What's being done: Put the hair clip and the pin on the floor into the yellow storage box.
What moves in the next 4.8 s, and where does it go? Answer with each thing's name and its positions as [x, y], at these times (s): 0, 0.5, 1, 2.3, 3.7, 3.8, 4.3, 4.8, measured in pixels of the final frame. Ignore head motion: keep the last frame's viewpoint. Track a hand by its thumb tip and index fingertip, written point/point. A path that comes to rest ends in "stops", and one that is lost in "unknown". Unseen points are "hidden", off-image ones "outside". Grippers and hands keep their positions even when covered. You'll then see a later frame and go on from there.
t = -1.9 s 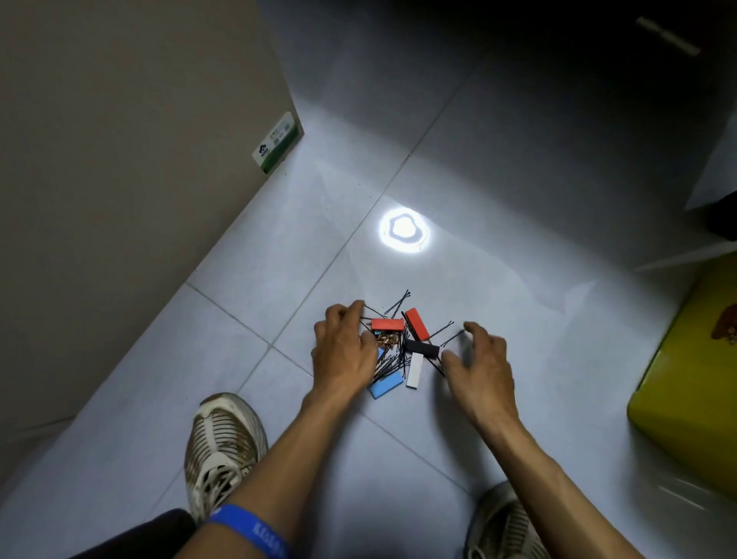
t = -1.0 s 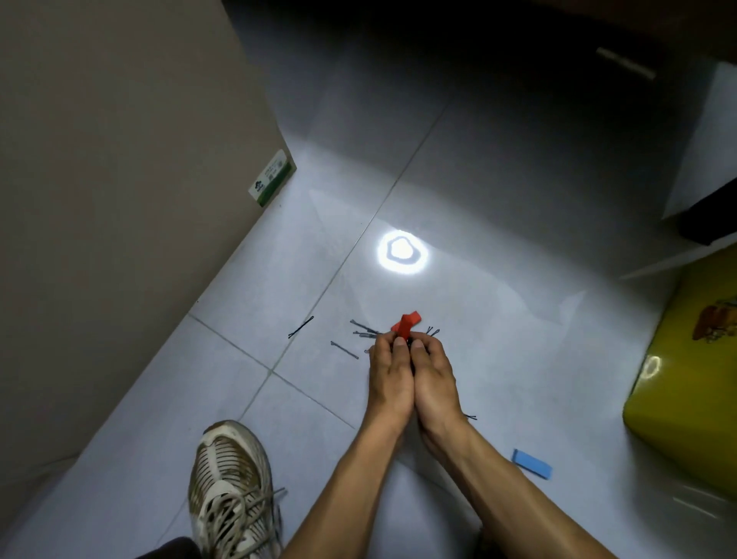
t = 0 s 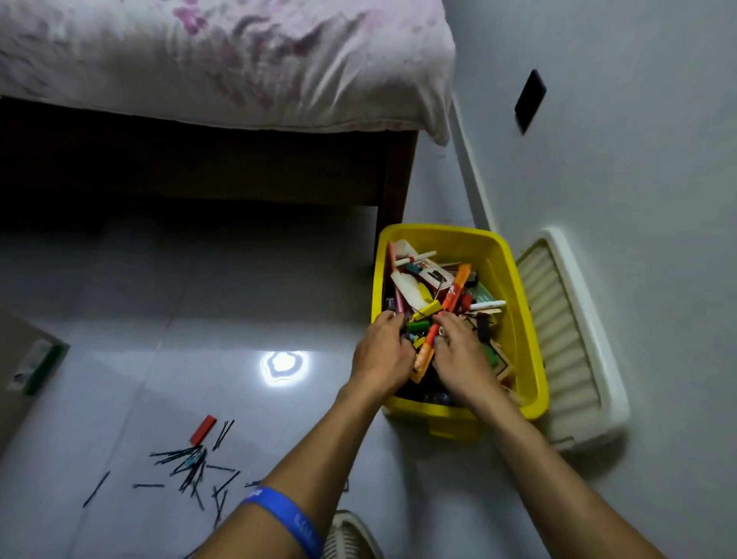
bunch of black hairpins: [193, 463] [193, 463] [193, 463] [193, 463] [205, 484] stops
red rectangular clip: [203, 430] [203, 430] [203, 430] [203, 430] [203, 430] [203, 430] [177, 464] [204, 441]
blue rectangular clip: [338, 486] [338, 486] hidden [240, 484] [208, 505] stops
left hand: [402, 336]/[404, 319] [324, 375]/[326, 346] [198, 523]/[201, 499] [189, 527]/[166, 499] [168, 500]/[173, 482] [168, 507]/[169, 483] [182, 492]/[197, 484] [182, 495]/[192, 482]
right hand: [436, 335]/[430, 320] [350, 380]/[337, 357] [303, 491]/[301, 481] [236, 478]/[236, 461] [229, 460]/[226, 448] [228, 466]/[227, 449] [196, 492]/[208, 478] [200, 490]/[210, 469]

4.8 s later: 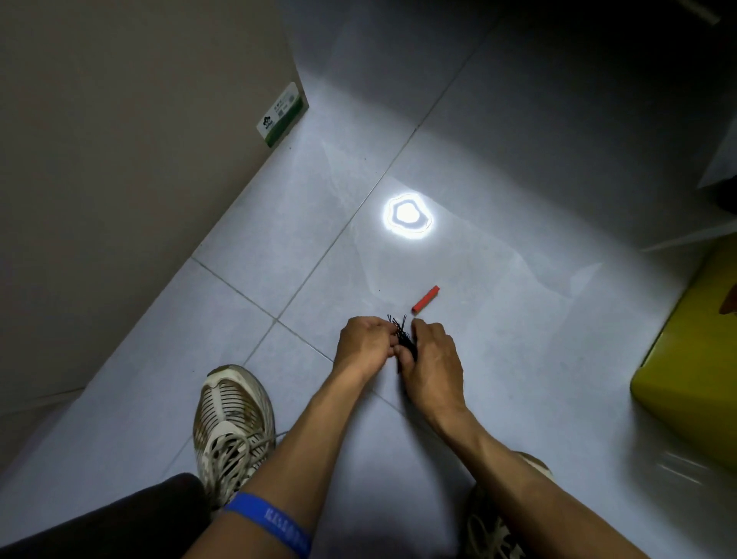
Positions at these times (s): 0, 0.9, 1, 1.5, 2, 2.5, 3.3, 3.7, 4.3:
bunch of black hairpins: [403, 338] [406, 340] [403, 347] [392, 363] [386, 358] [355, 358] [370, 359] [359, 366] [377, 364]
red rectangular clip: [425, 300] [425, 300] [425, 300] [425, 300] [425, 300] [425, 300] [373, 345] [360, 353] [379, 345]
blue rectangular clip: [407, 362] [407, 362] [407, 362] [439, 395] [387, 371] [359, 371] [373, 364] [360, 372] [383, 369]
left hand: [384, 336]/[401, 332] [378, 317]/[400, 320] [379, 308]/[415, 312] [383, 336]/[403, 338] [371, 331]/[395, 337] [342, 332]/[366, 339] [357, 326]/[381, 333] [349, 333]/[371, 341] [364, 332]/[389, 337]
right hand: [403, 343]/[413, 326] [406, 332]/[399, 335] [398, 333]/[389, 331] [450, 394]/[431, 377] [419, 355]/[428, 344] [391, 352]/[401, 326] [407, 340]/[410, 329] [429, 370]/[423, 364] [392, 356]/[392, 364]

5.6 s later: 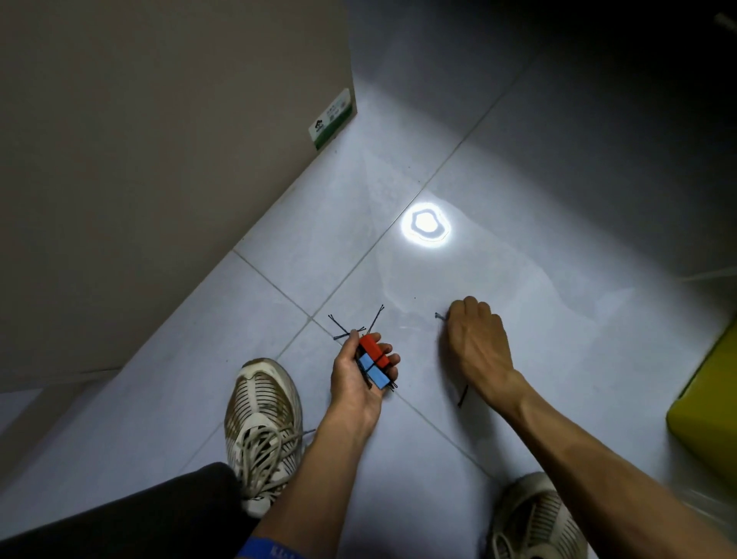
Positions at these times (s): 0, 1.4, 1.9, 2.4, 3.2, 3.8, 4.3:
bunch of black hairpins: [373, 363] [332, 351] [344, 352] [349, 359] [407, 365] [439, 356] outside
red rectangular clip: [374, 350] [330, 335] [341, 338] [346, 343] [410, 346] [439, 333] outside
blue rectangular clip: [373, 370] [334, 355] [344, 358] [350, 364] [410, 369] [441, 357] outside
left hand: [360, 331]/[383, 340] [312, 323]/[336, 324] [325, 324]/[351, 328] [328, 326]/[355, 333] [393, 334]/[419, 341] [425, 320]/[452, 326] outside
right hand: [465, 323]/[457, 323] [369, 319]/[365, 315] [393, 320]/[395, 320] [394, 321]/[396, 326] [473, 385]/[479, 396] [500, 347]/[506, 364] outside

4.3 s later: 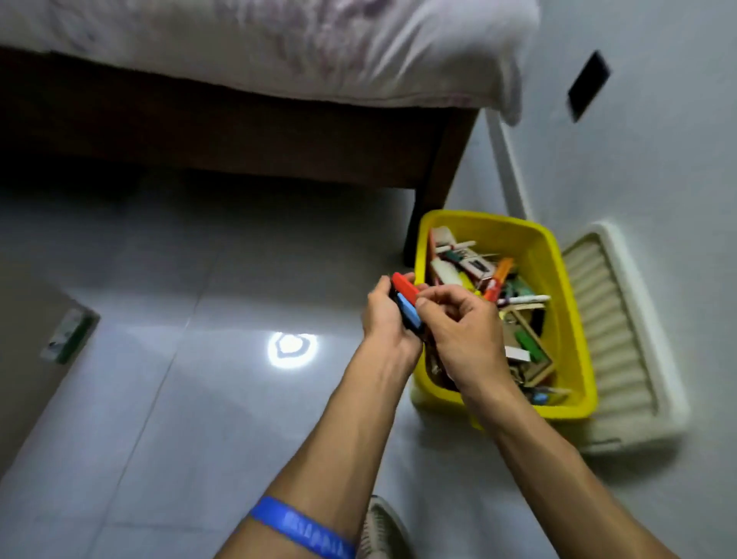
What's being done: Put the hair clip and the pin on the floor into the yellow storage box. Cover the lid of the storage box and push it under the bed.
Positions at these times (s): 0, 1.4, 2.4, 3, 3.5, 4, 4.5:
yellow storage box: [504, 317] [313, 319] [301, 341] [301, 341] hidden hidden hidden
white lid with yellow handle: [622, 340] [622, 340] [482, 239] [333, 294] [330, 293] [329, 293] [316, 294]
left hand: [392, 277]/[422, 281] [339, 389]/[349, 386] [300, 312]/[287, 297] [222, 280]/[209, 281] [207, 278]/[202, 280] [212, 279]/[207, 278] [333, 323]/[327, 286]
right hand: [427, 302]/[422, 303] [437, 383]/[417, 353] [597, 238]/[609, 180] [364, 256]/[365, 227] [314, 310]/[311, 283] [316, 311]/[313, 282] [418, 298]/[439, 277]

